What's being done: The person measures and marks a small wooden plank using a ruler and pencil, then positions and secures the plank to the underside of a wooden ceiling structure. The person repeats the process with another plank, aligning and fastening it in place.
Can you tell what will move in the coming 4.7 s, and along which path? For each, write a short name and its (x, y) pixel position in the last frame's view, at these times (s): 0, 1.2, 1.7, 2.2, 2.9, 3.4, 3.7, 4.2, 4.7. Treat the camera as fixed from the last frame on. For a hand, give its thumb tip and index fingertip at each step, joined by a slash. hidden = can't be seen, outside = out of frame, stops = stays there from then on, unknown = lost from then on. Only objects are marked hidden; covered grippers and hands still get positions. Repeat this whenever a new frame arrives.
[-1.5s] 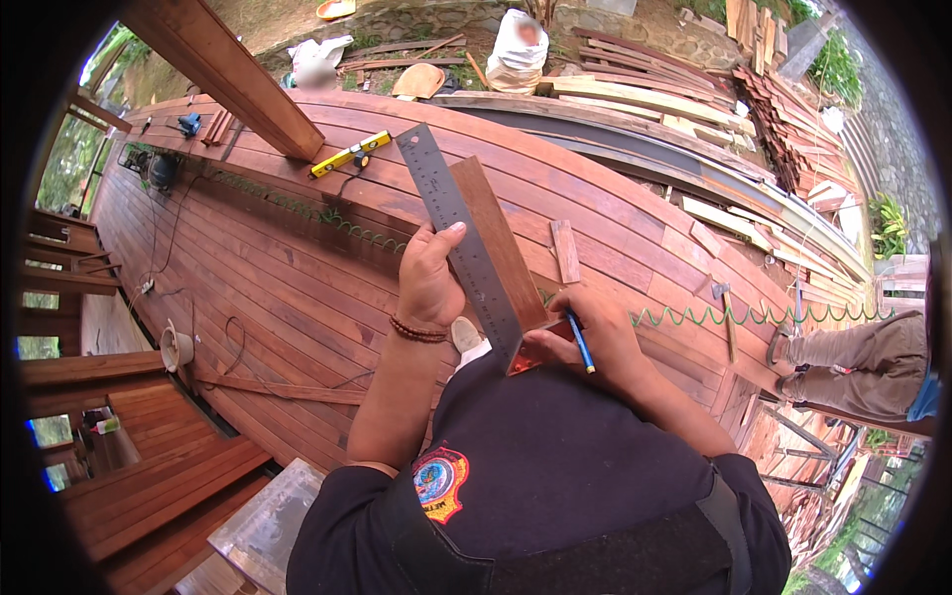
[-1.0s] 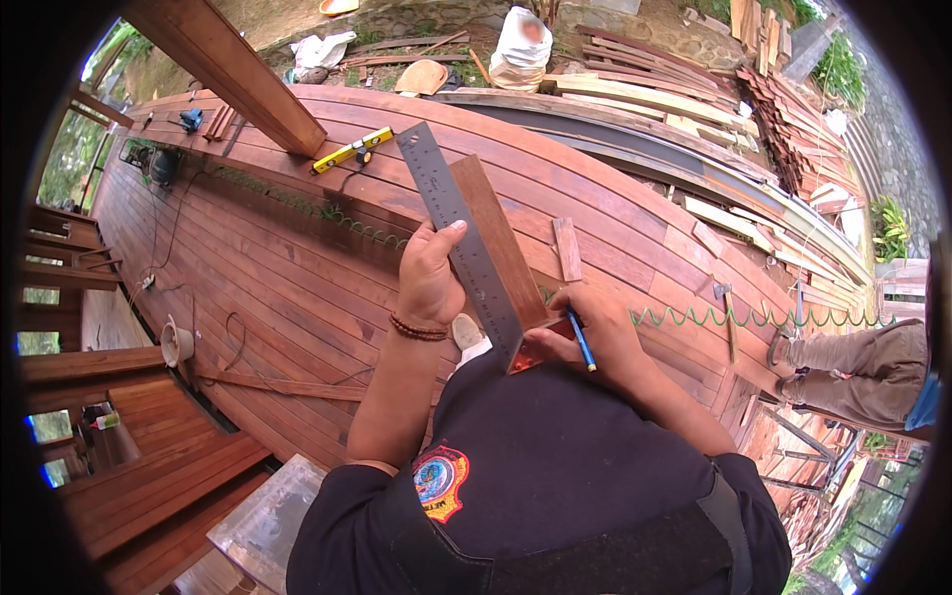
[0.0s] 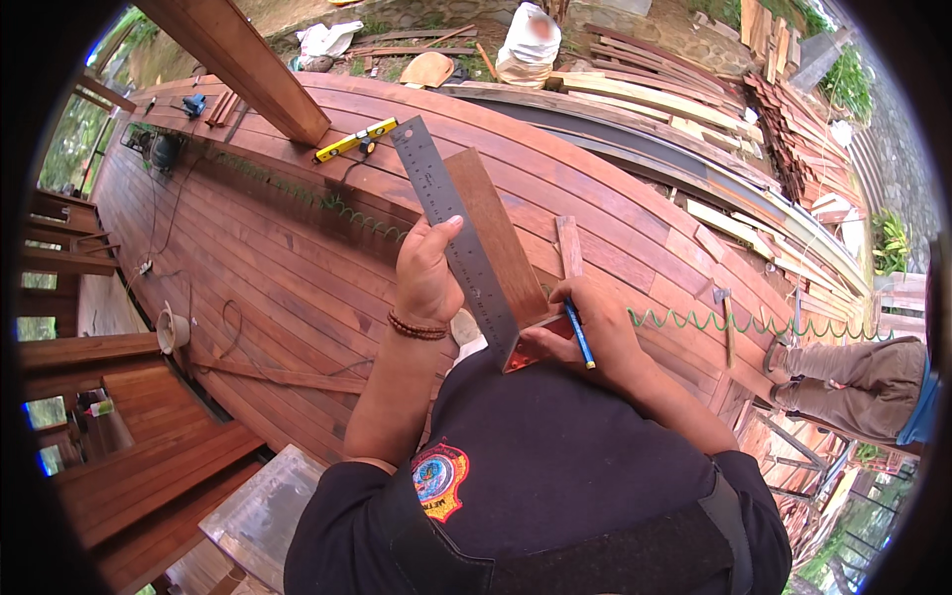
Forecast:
steel try square with orange handle: (466, 256) (477, 251) (478, 253) (481, 256) (482, 256) (481, 257) (481, 256) (487, 254) (488, 260)
small brown wooden plank: (489, 238) (500, 235) (500, 237) (503, 239) (505, 240) (503, 242) (503, 241) (516, 253) (516, 259)
blue pen: (579, 336) (585, 336) (586, 336) (585, 336) (587, 337) (585, 336) (619, 298) (533, 193) (534, 214)
left hand: (457, 218)/(463, 198) (468, 214)/(472, 197) (469, 215)/(475, 201) (470, 216)/(476, 203) (472, 218)/(477, 201) (471, 217)/(477, 201) (474, 216)/(482, 202) (483, 213)/(490, 192) (483, 219)/(488, 197)
right hand: (532, 335)/(557, 301) (538, 332)/(566, 301) (540, 334)/(566, 306) (541, 337)/(566, 308) (541, 337)/(569, 309) (541, 338)/(565, 308) (575, 265)/(567, 236) (501, 183)/(502, 167) (505, 211)/(504, 201)

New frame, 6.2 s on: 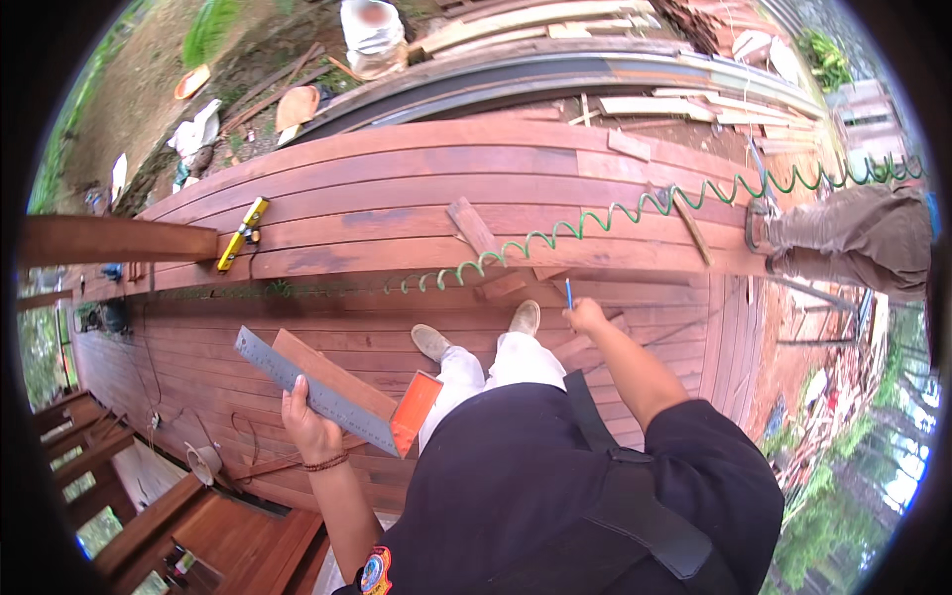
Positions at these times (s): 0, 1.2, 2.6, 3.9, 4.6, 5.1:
steel try square with orange handle: (338, 406) (306, 395) (283, 409) (310, 404) (340, 389) (329, 383)
small brown wooden plank: (336, 382) (312, 372) (285, 389) (314, 380) (349, 362) (335, 363)
blue pen: (568, 295) (542, 284) stops
green pencil: hidden hidden (221, 376) (352, 327) (387, 355) (409, 372)
left hand: (300, 377)/(298, 358) (282, 374)/(274, 360) (261, 395)/(257, 370) (276, 380)/(271, 364) (321, 377)/(327, 358) (321, 381)/(328, 366)

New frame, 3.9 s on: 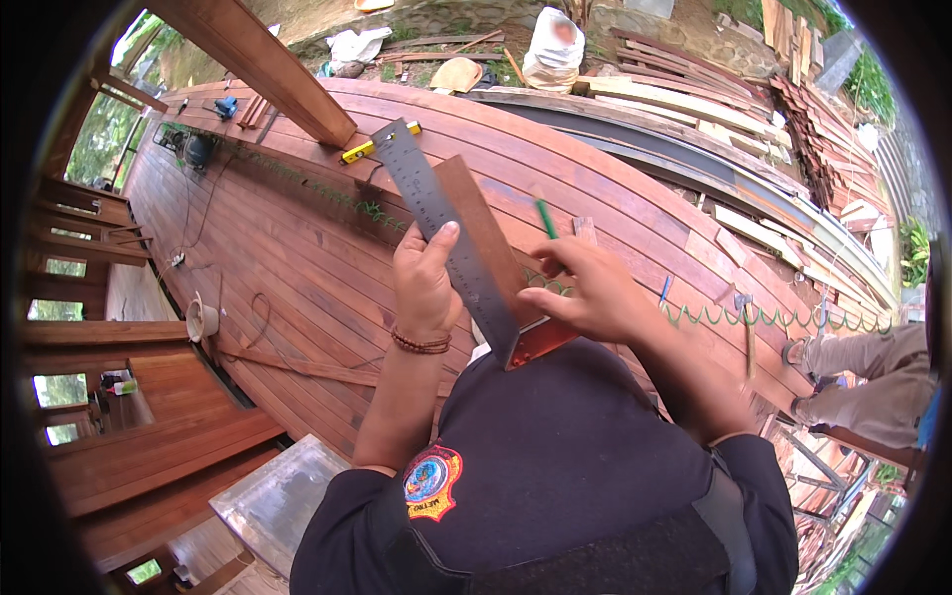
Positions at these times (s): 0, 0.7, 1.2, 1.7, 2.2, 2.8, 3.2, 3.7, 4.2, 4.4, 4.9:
steel try square with orange handle: (463, 262) (492, 269) (482, 260) (480, 261) (474, 264) (468, 270) (469, 269) (475, 258) (413, 282) (366, 284) (388, 186)
small brown wooden plank: (483, 244) (517, 250) (505, 245) (503, 243) (496, 244) (487, 249) (487, 249) (506, 254) (425, 257) (375, 260) (283, 305)
green pencil: (547, 222) (551, 263) (552, 290) (554, 299) (564, 258) (526, 319) (528, 327) (484, 191) (523, 216) (455, 265) (423, 192)
left hand: (449, 224)/(454, 209) (493, 244)/(499, 238) (485, 250)/(491, 246) (482, 248)/(488, 245) (476, 251)/(483, 246) (470, 258)/(475, 253) (469, 258)/(477, 254) (484, 260)/(490, 254) (415, 273)/(421, 271) (367, 281)/(373, 274) (266, 308)/(272, 305)
right hand: (537, 289)/(539, 263) (519, 305)/(507, 280) (557, 323)/(561, 316) (564, 326)/(565, 325) (598, 307)/(582, 283) (552, 344)/(554, 334) (549, 337)/(546, 326) (498, 215)/(502, 203) (540, 246)/(533, 241) (480, 269)/(478, 280) (433, 195)/(431, 201)

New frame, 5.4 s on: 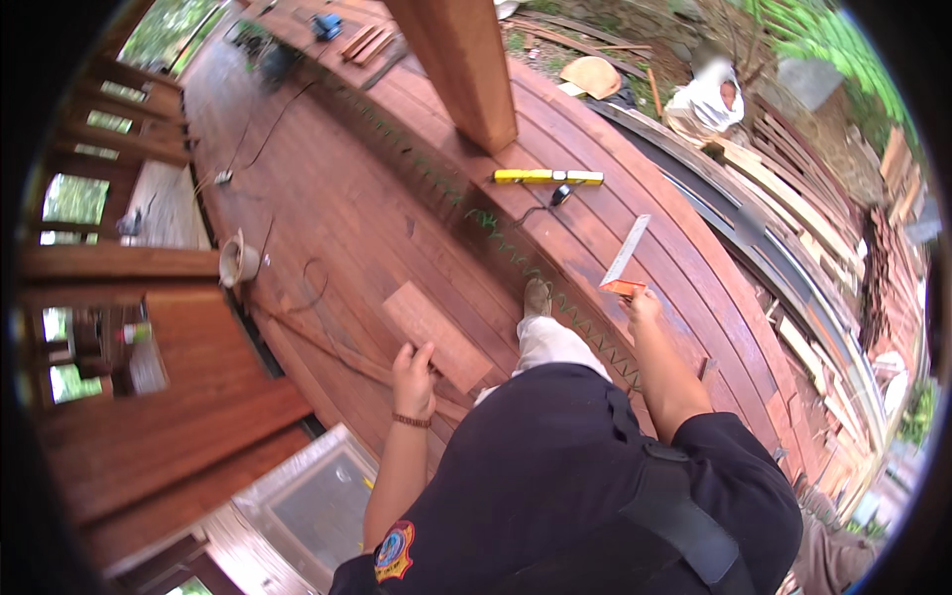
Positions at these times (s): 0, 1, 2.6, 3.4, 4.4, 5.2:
steel try square with orange handle: (623, 260) (504, 167) hidden hidden hidden hidden
small brown wooden plank: (437, 338) (283, 204) (192, 124) (217, 62) (229, 18) hidden
green pencil: (544, 275) (374, 151) hidden hidden hidden hidden
left hand: (429, 343)/(431, 341) (281, 210)/(286, 207) (189, 129)/(191, 129) (216, 67)/(217, 67) (209, 32)/(216, 27) outside
right hand: (635, 283)/(632, 284) (387, 163)/(393, 158) (103, 99)/(103, 100) unknown

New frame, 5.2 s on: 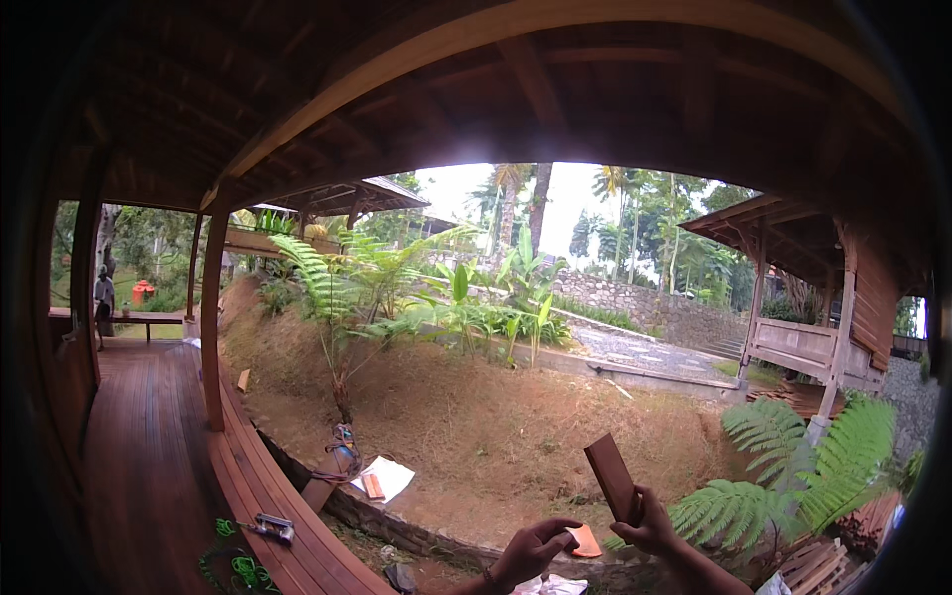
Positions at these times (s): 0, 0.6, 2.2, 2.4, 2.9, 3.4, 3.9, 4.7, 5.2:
small brown wooden plank: (614, 480) (524, 355) (591, 379) (613, 376) (626, 401) (526, 373) (419, 317) (423, 303) (422, 311)
left hand: (566, 540)/(574, 528) (539, 378)/(539, 368) (593, 361)/(590, 317) (624, 355)/(622, 313) (639, 397)/(625, 344) (544, 390)/(533, 352) (424, 319)/(441, 300) (429, 301)/(442, 292) (429, 311)/(441, 301)
right hand: (608, 532)/(631, 492) (560, 404)/(559, 342) (575, 444)/(590, 406) (597, 437)/(600, 407) (606, 464)/(618, 418) (547, 419)/(537, 381) (498, 113)/(491, 81) (514, 37)/(488, 5) (516, 36)/(491, 5)

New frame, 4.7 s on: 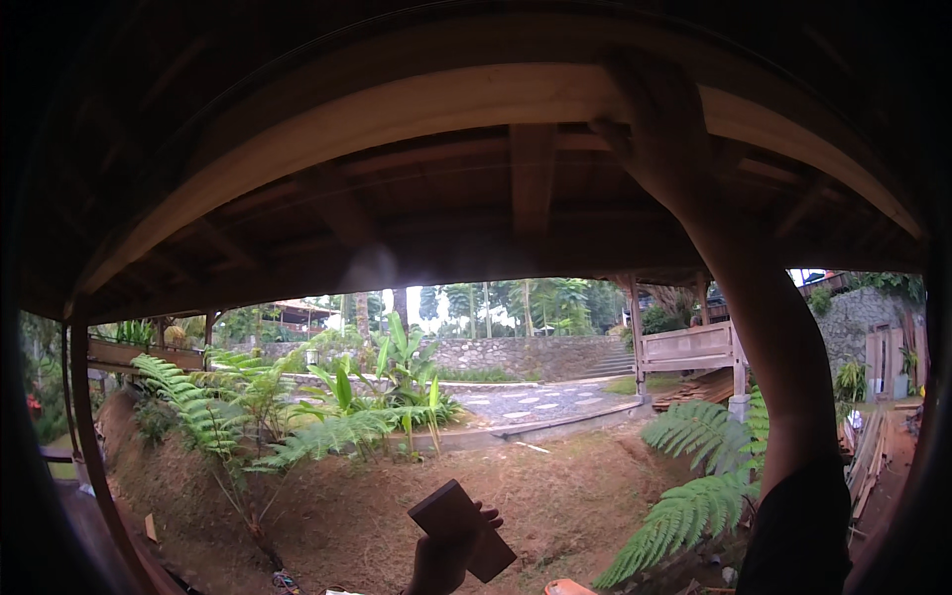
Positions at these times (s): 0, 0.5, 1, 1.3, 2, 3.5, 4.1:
small brown wooden plank: (463, 531) (461, 538) (467, 543) (489, 538) (655, 355) (741, 138) (739, 151)
left hand: (478, 531)/(474, 505) (476, 538)/(476, 514) (481, 544)/(480, 521) (499, 537)/(499, 517) (647, 369)/(618, 326) (750, 134)/(744, 96) (743, 136)/(749, 96)
right hand: (600, 119)/(604, 57) (602, 117)/(610, 60) (598, 123)/(608, 66) (616, 245)/(615, 204) (716, 401)/(711, 367) (732, 161)/(717, 153) (727, 178)/(719, 179)

